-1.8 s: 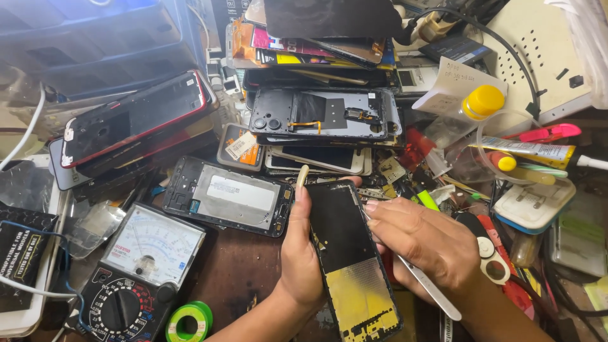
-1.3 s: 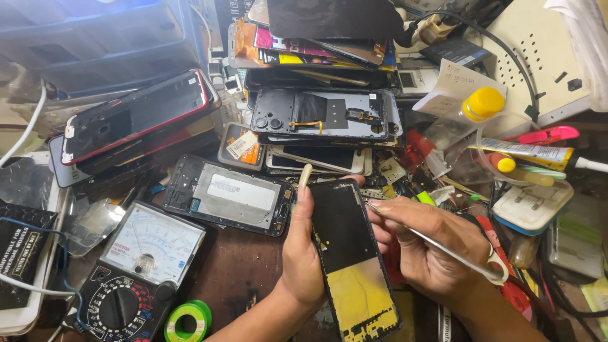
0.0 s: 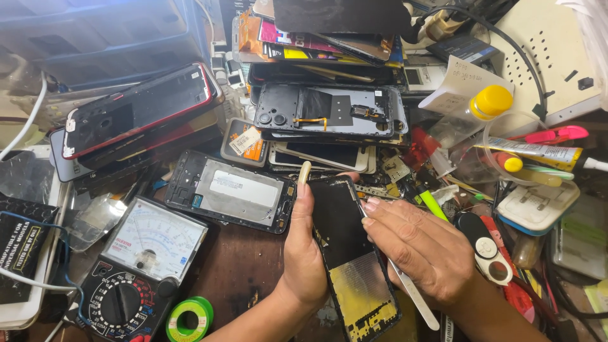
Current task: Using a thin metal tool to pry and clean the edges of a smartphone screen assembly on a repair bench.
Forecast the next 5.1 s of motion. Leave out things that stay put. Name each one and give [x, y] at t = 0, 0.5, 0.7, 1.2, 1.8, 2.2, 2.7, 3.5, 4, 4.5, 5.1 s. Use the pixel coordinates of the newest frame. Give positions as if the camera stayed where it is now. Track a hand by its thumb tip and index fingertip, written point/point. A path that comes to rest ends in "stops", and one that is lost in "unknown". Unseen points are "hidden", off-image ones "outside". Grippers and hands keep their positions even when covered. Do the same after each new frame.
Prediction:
thin metal pry tool: [399, 271] [403, 264] [426, 257] [436, 246] [433, 222] [436, 216] [437, 235] [443, 213] [442, 205] [448, 219] [439, 213]
left hand: [303, 189]/[357, 177] [303, 189]/[360, 178] [301, 187]/[360, 174] [305, 191]/[363, 178] [311, 192]/[363, 180] [308, 193]/[364, 181] [308, 193]/[367, 182] [313, 192]/[367, 183] [310, 192]/[371, 185] [297, 186]/[367, 181] [310, 193]/[366, 182]
right hand: [388, 279]/[364, 223] [391, 233]/[368, 217] [378, 232]/[380, 216] [380, 230]/[384, 217] [391, 208]/[381, 200] [394, 214]/[378, 212] [382, 223]/[379, 208] [398, 208]/[382, 208] [400, 207]/[384, 213] [403, 209]/[387, 204] [395, 210]/[380, 209]

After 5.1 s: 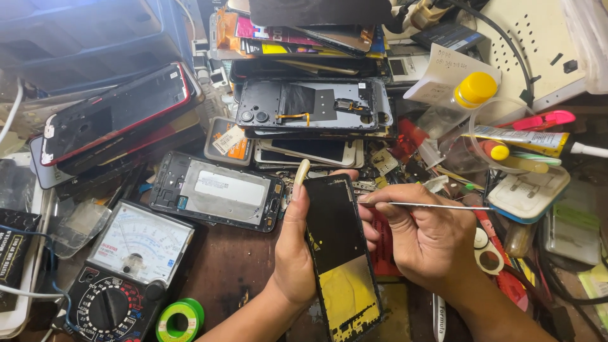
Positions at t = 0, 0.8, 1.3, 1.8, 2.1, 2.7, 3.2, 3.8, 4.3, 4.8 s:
thin metal pry tool: [426, 205] [428, 201] [420, 225] [430, 213] [428, 213] [423, 191] [432, 199] [427, 201] [426, 202] [433, 199]
right hand: [381, 204]/[367, 203] [385, 203]/[369, 205] [370, 211]/[365, 197] [385, 203]/[370, 196] [383, 201]/[369, 193] [383, 194]/[372, 199] [387, 196]/[370, 197] [382, 198]/[367, 200] [381, 203]/[368, 206] [387, 198]/[370, 200]

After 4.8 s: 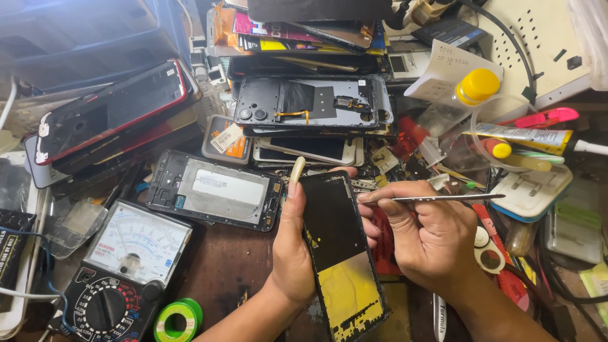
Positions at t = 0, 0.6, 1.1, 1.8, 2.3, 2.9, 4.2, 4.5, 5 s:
thin metal pry tool: [431, 198] [428, 199] [429, 196] [423, 204] [422, 210] [425, 199] [419, 211] [424, 199] [422, 199]
right hand: [385, 196]/[368, 199] [381, 199]/[366, 200] [384, 198]/[368, 202] [379, 203]/[366, 202] [382, 203]/[365, 200] [381, 203]/[365, 205] [373, 199]/[361, 195] [380, 198]/[365, 195] [380, 197]/[365, 196]

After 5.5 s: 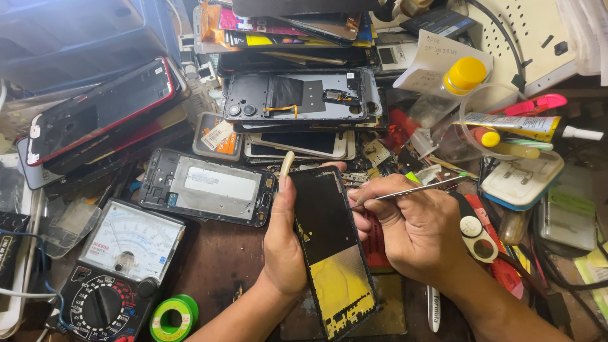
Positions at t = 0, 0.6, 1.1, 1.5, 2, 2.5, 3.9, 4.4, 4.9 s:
black and yellow smartphone screen assembly: [333, 250] [334, 254] [335, 251] [339, 252] [346, 251] [344, 249] [330, 243] stops
thin metal pry tool: [409, 192] [408, 204] [417, 183] [423, 174] [378, 190] [346, 227] [443, 196] [428, 213] [425, 206]
left hand: [282, 183]/[345, 170] [283, 180]/[350, 172] [281, 183]/[345, 168] [272, 190]/[338, 160] [294, 199]/[347, 167] [307, 207]/[348, 167] [261, 182]/[328, 156] [261, 183]/[322, 153] [266, 191]/[330, 151]
right hand: [370, 195]/[356, 202] [365, 194]/[353, 192] [377, 198]/[366, 204] [412, 182]/[385, 173] [354, 206]/[359, 196] [357, 197]/[361, 204] [404, 185]/[394, 172] [373, 201]/[366, 200] [376, 199]/[368, 195]

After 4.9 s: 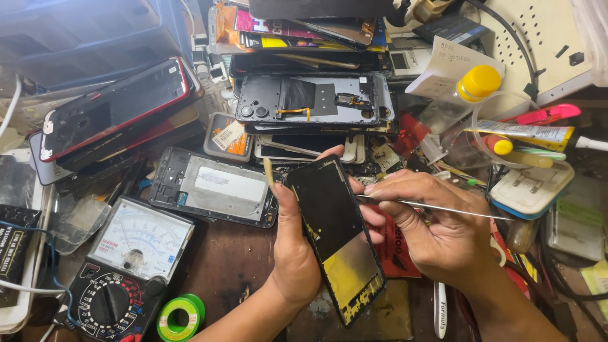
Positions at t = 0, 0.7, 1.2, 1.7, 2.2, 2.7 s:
thin metal pry tool: [434, 207] [443, 198] [440, 203] [430, 205] stops
left hand: [276, 188]/[339, 151] [281, 175]/[368, 165] [282, 174]/[369, 185] [283, 172]/[370, 195] [289, 172]/[372, 199] [293, 175]/[373, 195]
right hand: [385, 199]/[377, 195] [395, 188]/[389, 181] [388, 192]/[379, 193] [383, 191]/[372, 189] [382, 189]/[374, 187] [384, 187]/[371, 191]

